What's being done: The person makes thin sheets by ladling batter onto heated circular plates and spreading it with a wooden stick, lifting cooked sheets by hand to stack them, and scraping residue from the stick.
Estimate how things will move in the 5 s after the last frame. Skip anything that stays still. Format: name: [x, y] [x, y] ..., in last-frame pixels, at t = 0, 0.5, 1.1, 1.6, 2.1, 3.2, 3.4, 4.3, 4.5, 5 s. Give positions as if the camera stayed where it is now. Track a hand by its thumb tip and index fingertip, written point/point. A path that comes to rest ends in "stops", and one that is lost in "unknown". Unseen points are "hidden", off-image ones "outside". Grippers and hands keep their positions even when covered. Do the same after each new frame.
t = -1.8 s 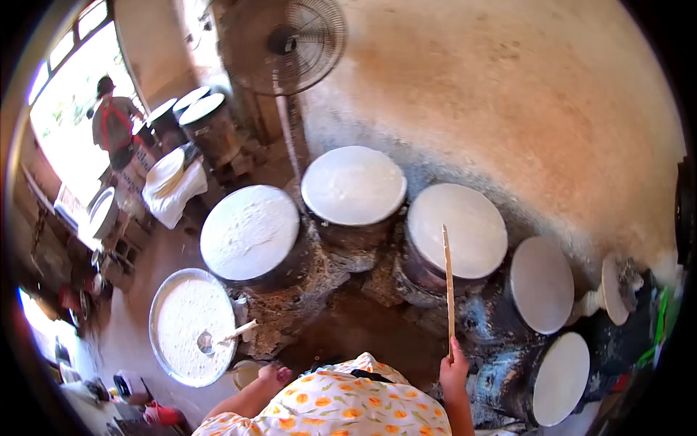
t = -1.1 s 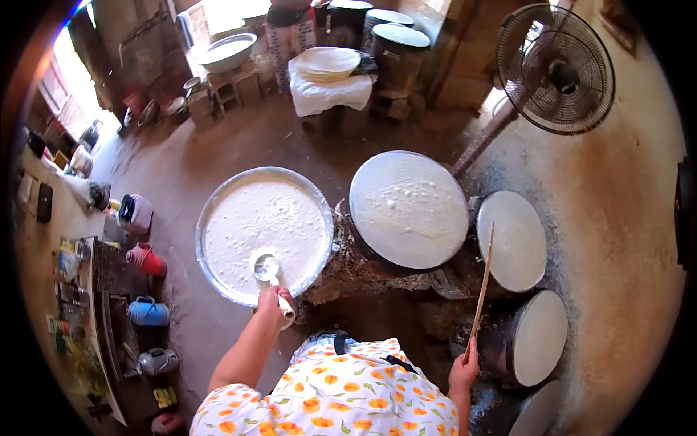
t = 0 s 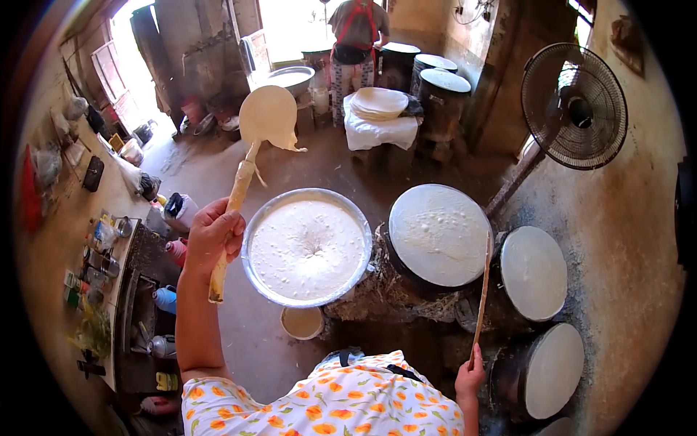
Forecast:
flat wooden spreading stick: [482, 299] [477, 295] [485, 304] [558, 412] outside outside outside outside outside outside
metal ladle with wooden handle: [242, 185] [274, 260] [398, 226] [579, 380] outside hidden outside [575, 423] stops
left hand: [237, 211]/[241, 217] [270, 278]/[271, 279] [386, 242]/[385, 248] [569, 394]/[567, 396] outside unknown
right hand: [469, 362]/[476, 346] [470, 357]/[475, 341] [462, 378]/[474, 358] outside outside outside outside outside outside outside

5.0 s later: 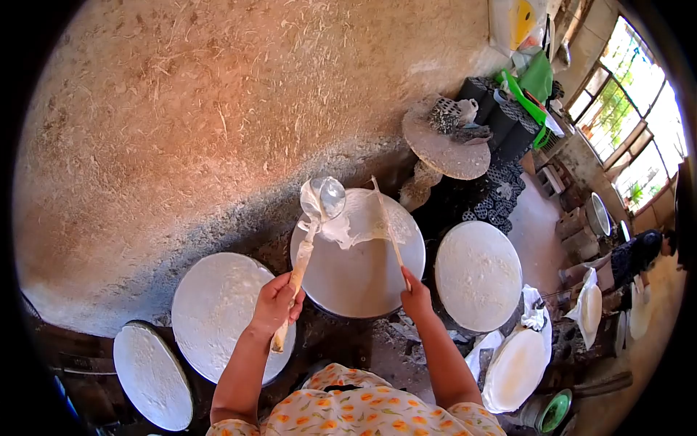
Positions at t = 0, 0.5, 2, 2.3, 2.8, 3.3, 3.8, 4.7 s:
flat wooden spreading stick: [392, 233] [376, 250] [385, 281] [381, 309] [374, 326] [373, 327] [366, 339] [410, 247]
metal ladle with wooden handle: [303, 258] [306, 266] [291, 340] [272, 352] [246, 365] [242, 367] [272, 356] [301, 347]
left hand: [294, 285]/[304, 285] [299, 296]/[310, 294] [297, 371]/[306, 358] [275, 384]/[291, 368] [248, 390]/[258, 394] [242, 393]/[251, 400] [271, 384]/[279, 392] [301, 381]/[310, 385]
right hand: [404, 292]/[399, 270] [398, 286]/[389, 266] [443, 299]/[427, 289] [445, 331]/[432, 323] [404, 374]/[392, 362] [398, 387]/[392, 372] [402, 390]/[394, 377] [422, 299]/[419, 283]

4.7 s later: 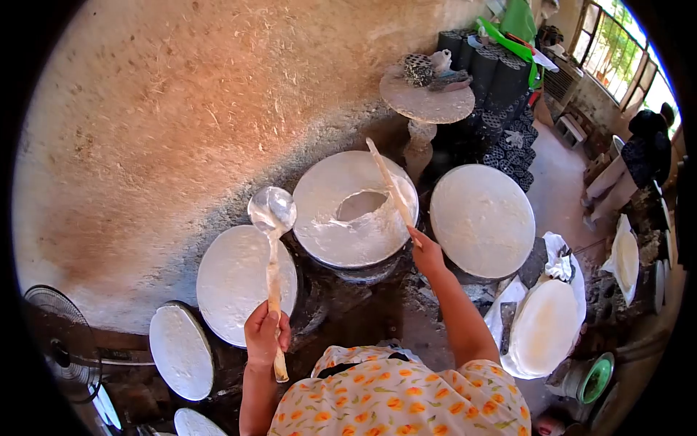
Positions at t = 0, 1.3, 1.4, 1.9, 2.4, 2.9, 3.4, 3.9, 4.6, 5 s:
flat wooden spreading stick: [395, 194] [404, 221] [410, 207] [392, 211] [389, 254] [359, 272] [369, 263] [365, 273] [307, 274] [226, 346]
metal ladle with wooden handle: [273, 278] [268, 289] [269, 288] [289, 274] [303, 261] [310, 290] [248, 306] [254, 304] [157, 426] outside
left hand: [274, 312]/[283, 317] [278, 313]/[284, 316] [278, 313]/[284, 316] [294, 297]/[297, 300] [305, 276]/[308, 278] [317, 298]/[319, 300] [258, 328]/[275, 316] [256, 319]/[268, 310] outside/[169, 428] outside
right hand: [418, 245]/[411, 229] [411, 271]/[405, 247] [422, 260]/[418, 236] [418, 268]/[408, 244] [424, 301]/[411, 281] [390, 335]/[379, 309] [401, 313]/[387, 292] [407, 322]/[397, 300] [367, 309]/[344, 295] [287, 364]/[261, 358]

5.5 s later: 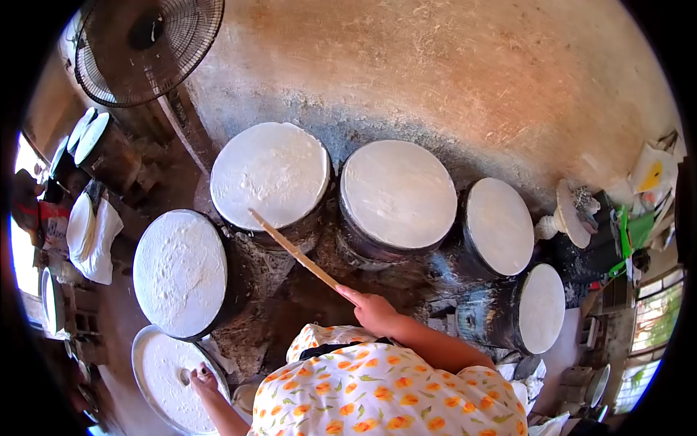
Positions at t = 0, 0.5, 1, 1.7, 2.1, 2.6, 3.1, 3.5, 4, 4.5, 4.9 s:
flat wooden spreading stick: [301, 257] [468, 290] [455, 311] [457, 298] [459, 303] [464, 293] [481, 274] [474, 259] [476, 251] [482, 245] [484, 219]
metal ladle with wooden handle: [194, 377] [215, 369] [215, 369] hidden hidden hidden hidden hidden hidden hidden hidden
left hand: [191, 369]/[197, 365] [283, 309]/[283, 308] [322, 303]/[322, 302] [342, 184]/[333, 175] [346, 168]/[340, 162] [391, 182]/[392, 166] [386, 158]/[387, 146] [410, 146]/[418, 139] [414, 143]/[417, 144] [417, 143]/[422, 143] [427, 151]/[437, 147]
right hand: [357, 307]/[339, 283] [470, 335]/[475, 308] [466, 356]/[467, 333] [455, 362]/[464, 338] [451, 368]/[462, 347] [462, 339]/[470, 315] [487, 320]/[489, 298] [476, 315]/[481, 296] [473, 306]/[481, 287] [502, 287]/[497, 272] [516, 258]/[508, 245]

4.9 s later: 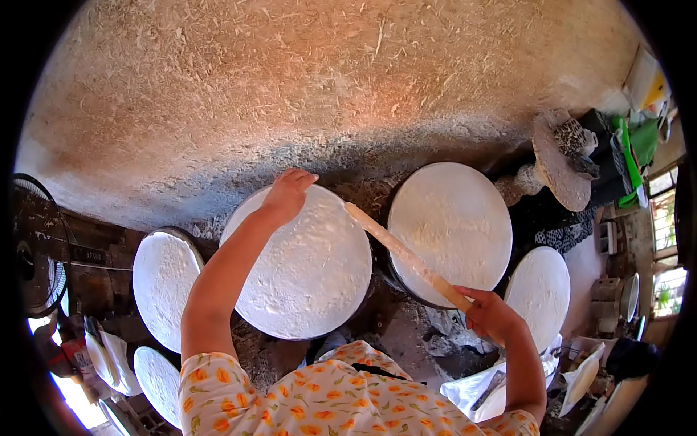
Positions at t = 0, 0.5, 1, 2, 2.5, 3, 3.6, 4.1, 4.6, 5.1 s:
flat wooden spreading stick: [414, 263] [412, 249] [420, 246] [449, 302] [468, 386] outside outside outside [438, 406] [401, 394]
thin round white sheet: [301, 262] [301, 262] [299, 261] [312, 414] [361, 433] [533, 422] [507, 401] stops
left hand: [300, 193]/[312, 178] [309, 195]/[324, 181] [319, 191]/[325, 191] outside outside [552, 433]/[554, 428] [482, 428]/[496, 416] outside [326, 324]/[324, 323] [286, 307]/[287, 307]
right hand: [471, 314]/[458, 292] [474, 295]/[458, 273] [475, 303]/[462, 279] [473, 349]/[470, 325] [452, 425]/[465, 405] outside outside outside outside outside/[407, 430]

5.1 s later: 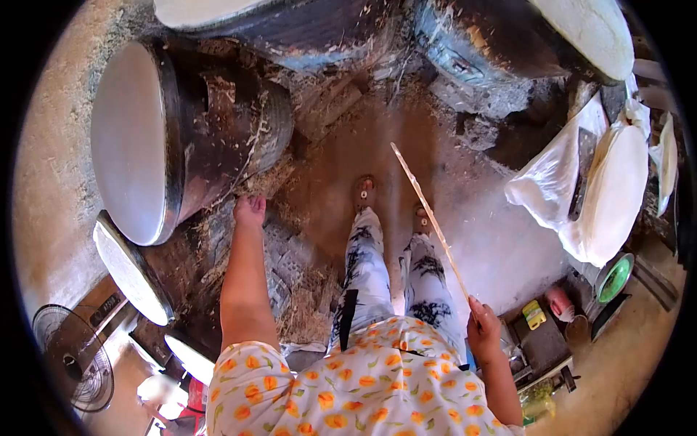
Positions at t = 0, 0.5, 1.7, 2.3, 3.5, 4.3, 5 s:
flat wooden spreading stick: [438, 231] [437, 243] [410, 241] [183, 290] [247, 298] [570, 336] [570, 314]
thin round white sheet: [131, 272] [131, 272] [131, 272] [131, 272] [94, 347] [662, 288] [619, 201]
left hand: [242, 194]/[248, 194] [237, 187]/[245, 185] [243, 213]/[245, 213] [168, 334]/[159, 327] [112, 368]/[103, 363] [673, 281]/[668, 286] [571, 160]/[573, 162]
right hand: [475, 315]/[472, 299] [470, 307]/[463, 292] [457, 307]/[446, 294] [251, 331]/[230, 306] [365, 351]/[331, 327] [534, 362]/[555, 351] [531, 353]/[552, 339]

